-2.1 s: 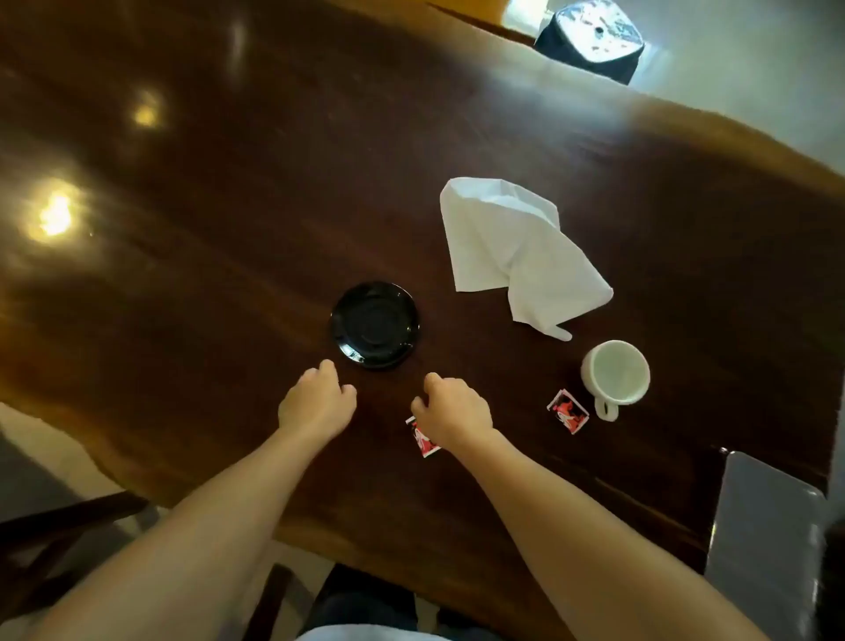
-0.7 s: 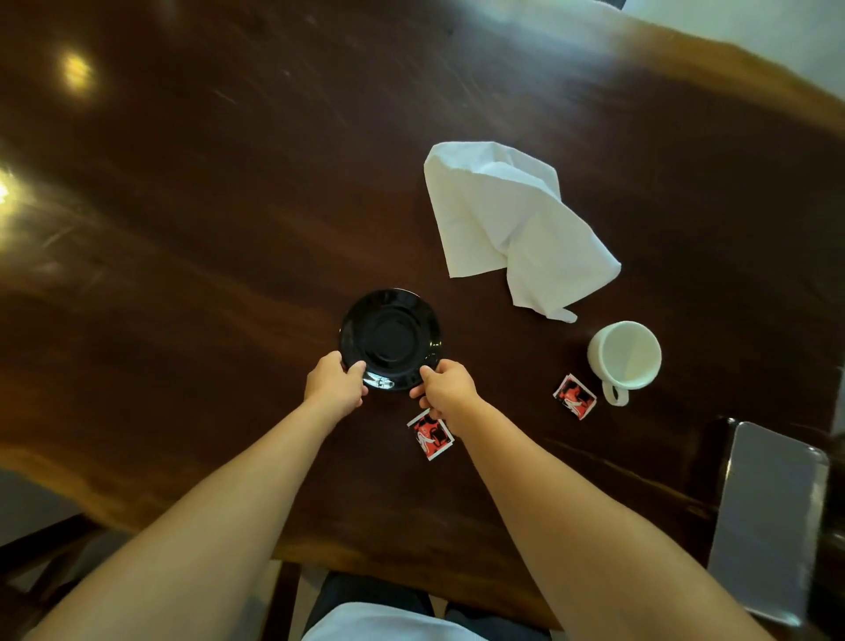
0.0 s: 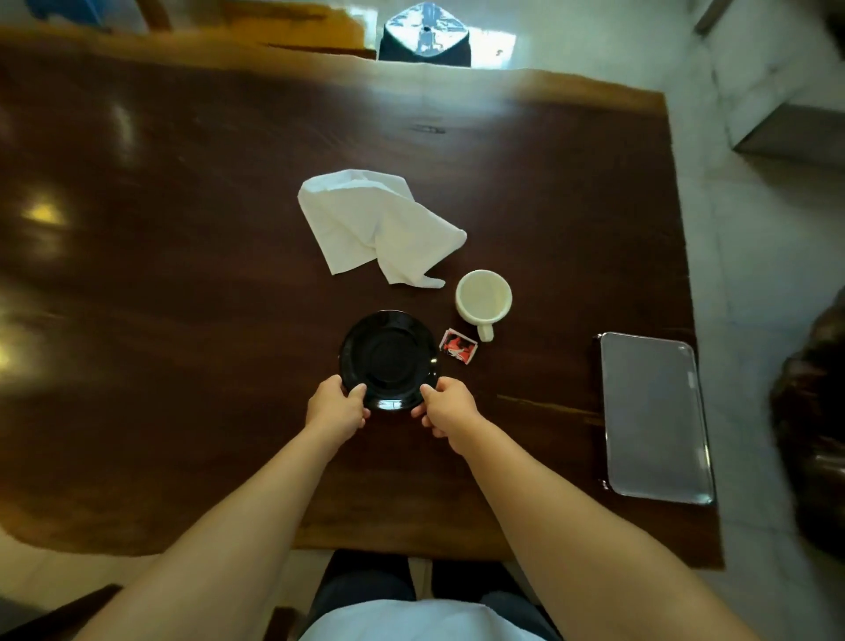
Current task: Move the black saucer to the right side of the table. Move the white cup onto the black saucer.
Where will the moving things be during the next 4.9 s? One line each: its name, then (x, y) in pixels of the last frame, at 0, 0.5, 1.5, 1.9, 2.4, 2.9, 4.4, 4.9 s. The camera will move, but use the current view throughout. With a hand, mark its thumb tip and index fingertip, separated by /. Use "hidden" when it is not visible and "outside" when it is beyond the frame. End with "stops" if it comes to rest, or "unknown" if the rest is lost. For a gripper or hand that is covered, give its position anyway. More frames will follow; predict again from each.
black saucer: (388, 359) (506, 387) (561, 418) (561, 417) (561, 413) (560, 414) (556, 421) (556, 421)
left hand: (361, 383)/(362, 389) (474, 408)/(474, 412) (528, 431)/(528, 440) (530, 429)/(531, 438) (530, 425)/(529, 431) (532, 432)/(528, 437) (458, 334)/(456, 330) (460, 332)/(458, 289)
right hand: (426, 387)/(421, 395) (536, 418)/(531, 423) (585, 447)/(579, 454) (587, 446)/(582, 453) (589, 447)/(579, 454) (588, 455)/(587, 449) (509, 334)/(504, 336) (497, 331)/(517, 286)

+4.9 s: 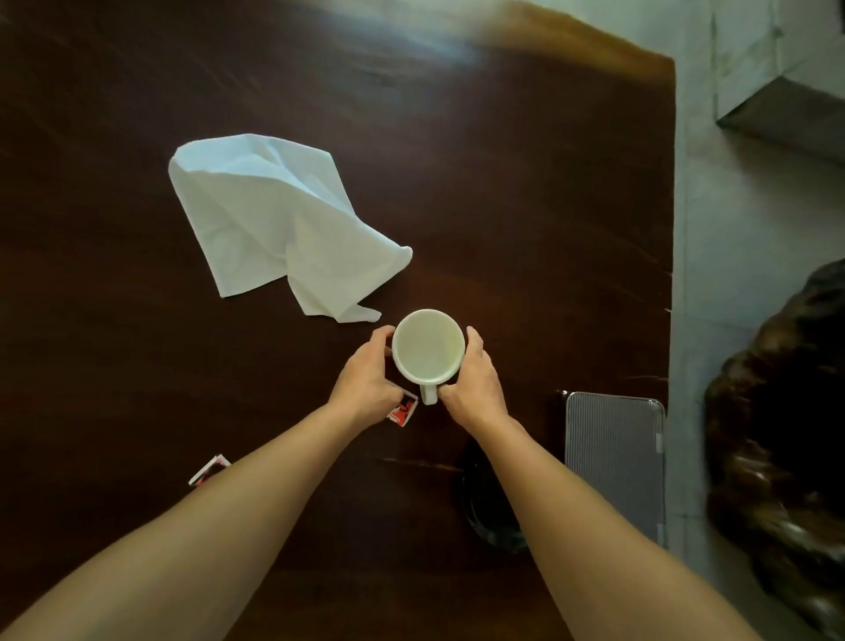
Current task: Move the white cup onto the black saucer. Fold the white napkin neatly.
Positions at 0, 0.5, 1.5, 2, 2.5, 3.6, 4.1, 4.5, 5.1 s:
white cup: (428, 348) (432, 365) (542, 533) (542, 542) (521, 510) (523, 520) stops
left hand: (395, 394)/(397, 330) (422, 399)/(416, 336) (540, 588)/(531, 511) (544, 593)/(531, 519) (517, 552)/(507, 483) (501, 568)/(486, 531) (432, 519)/(419, 528) (323, 392)/(323, 393) (309, 319)/(315, 303)
right hand: (443, 389)/(473, 327) (434, 395)/(453, 348) (547, 563)/(562, 509) (537, 573)/(560, 513) (529, 542)/(543, 490) (575, 538)/(561, 506) (495, 491)/(481, 489) (399, 384)/(395, 370) (344, 312)/(348, 314)

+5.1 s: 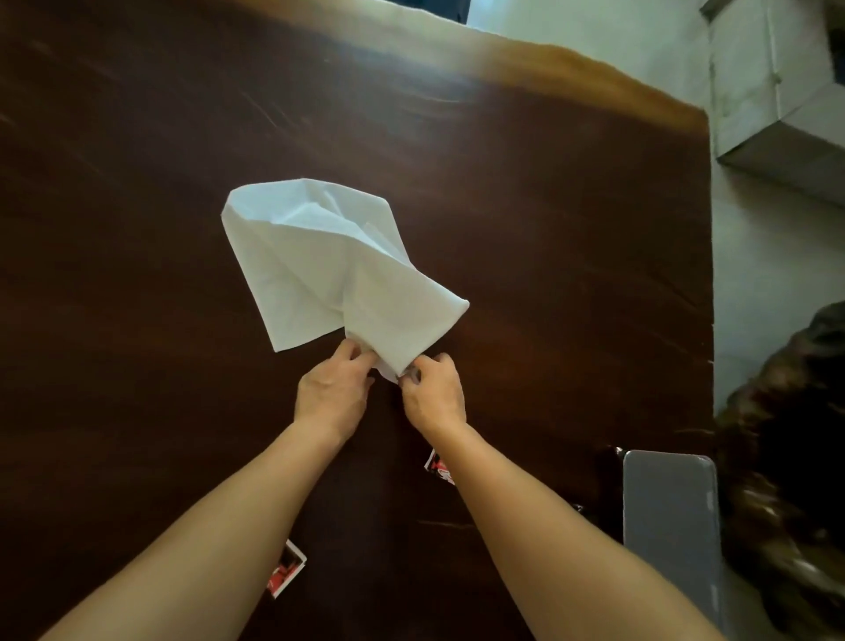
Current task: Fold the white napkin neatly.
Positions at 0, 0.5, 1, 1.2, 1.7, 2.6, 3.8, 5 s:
white cloth napkin: (338, 268) (340, 284) (388, 466) (467, 515) (546, 519) (451, 399) (445, 519) (417, 444)
left hand: (369, 377)/(373, 359) (374, 373)/(373, 377) (480, 427)/(464, 423) (611, 492)/(585, 477) (465, 635)/outside (364, 290)/(392, 247) outside/(240, 622) (259, 386)/(267, 401)
right hand: (404, 369)/(405, 369) (410, 376)/(411, 399) (424, 491)/(447, 439) (572, 481)/(552, 496) unknown

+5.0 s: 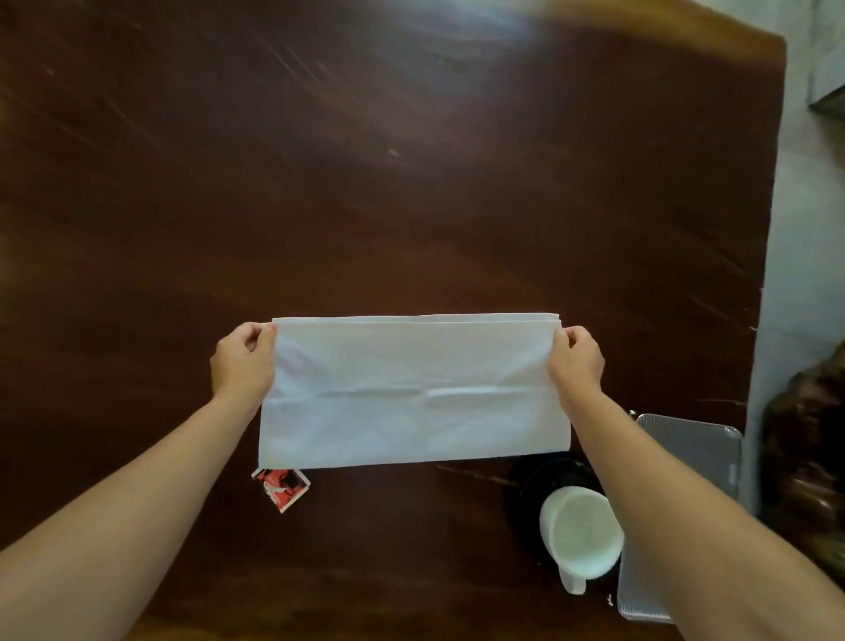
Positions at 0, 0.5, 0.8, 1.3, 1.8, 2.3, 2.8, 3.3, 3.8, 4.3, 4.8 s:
white cloth napkin: (416, 389) (417, 379) (418, 375) (419, 370) (420, 368) (424, 342) (428, 345) (378, 354) (346, 347) (338, 352) (354, 353)
left hand: (268, 323)/(276, 338) (272, 316)/(278, 340) (272, 316)/(274, 338) (366, 415)/(347, 369) (361, 415)/(335, 369) (357, 371)/(334, 328) (431, 456)/(425, 409) (436, 456)/(425, 407) (427, 462)/(422, 414) (402, 460)/(408, 445) (297, 424)/(275, 412)
right hand: (564, 329)/(552, 342) (564, 308)/(555, 324) (560, 296)/(556, 310) (399, 400)/(412, 355) (502, 358)/(521, 320) (519, 338)/(570, 318) (559, 361)/(558, 366) (462, 300)/(461, 321) (295, 349)/(293, 363) (297, 362)/(301, 361) (420, 426)/(421, 401)

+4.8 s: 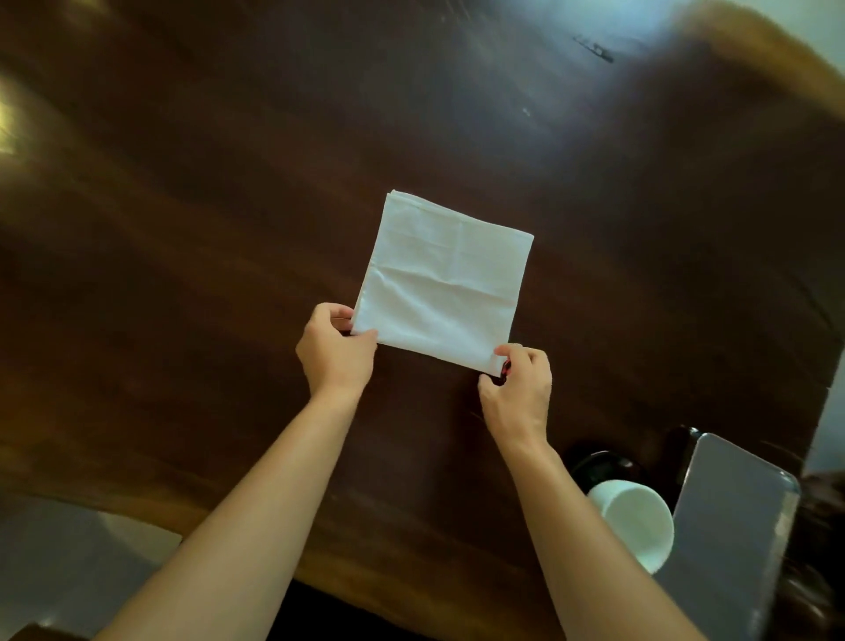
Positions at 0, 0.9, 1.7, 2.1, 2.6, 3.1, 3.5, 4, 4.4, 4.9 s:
white cloth napkin: (444, 283) (443, 278) (449, 273) (449, 273) (451, 272) (488, 234) (476, 264) (470, 262) stops
left hand: (370, 333)/(353, 314) (355, 306)/(357, 298) (410, 292)/(396, 248) (428, 258)/(415, 206) (423, 201)/(442, 182) (447, 167)/(457, 165) (400, 268)/(428, 259) (466, 264)/(467, 226) (451, 256)/(449, 209) (441, 256)/(433, 209)
right hand: (487, 376)/(493, 352) (492, 370)/(490, 359) (429, 244)/(438, 208) (493, 253)/(511, 220) (532, 244)/(527, 226) (582, 216)/(571, 213) (539, 318)/(525, 308) (477, 280)/(482, 247) (492, 271)/(526, 240) (506, 275)/(532, 239)

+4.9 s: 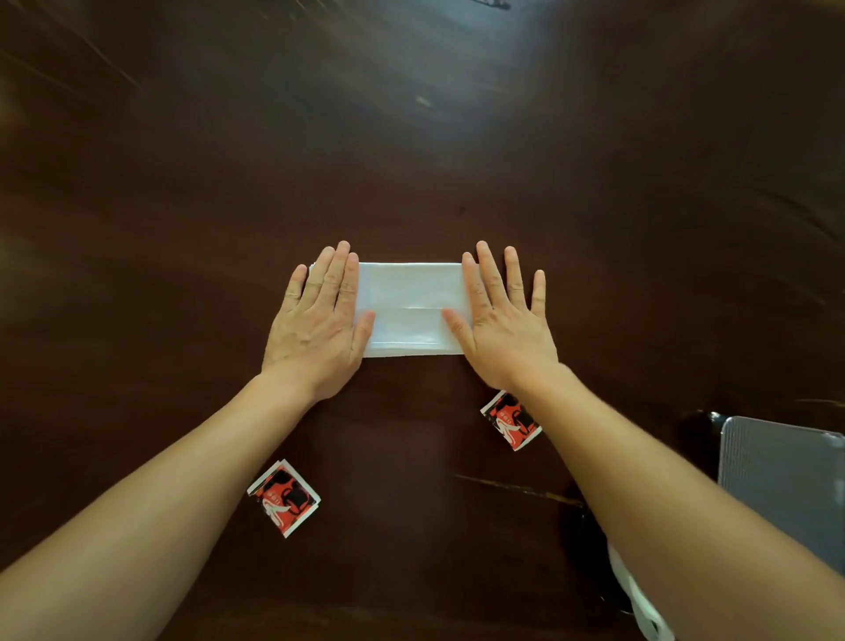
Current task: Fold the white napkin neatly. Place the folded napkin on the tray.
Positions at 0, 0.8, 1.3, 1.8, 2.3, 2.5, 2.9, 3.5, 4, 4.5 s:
white cloth napkin: (403, 308) (451, 342) (452, 348) (443, 393) (452, 397) (452, 397) (452, 397) (449, 402) (449, 432) outside
left hand: (367, 307)/(344, 254) (506, 485)/(465, 413) (475, 488)/(459, 428) (382, 435)/(388, 389) (447, 398)/(439, 343) (444, 412)/(448, 348) (431, 411)/(428, 348) (431, 404)/(428, 341) (429, 421)/(424, 409) outside
right hand: (449, 306)/(469, 253) (454, 253)/(493, 218) (483, 288)/(470, 277) (480, 434)/(462, 422) (476, 415)/(466, 382) (399, 387)/(435, 334) (412, 413)/(458, 355) (450, 410)/(482, 353) (470, 413)/(484, 405) outside

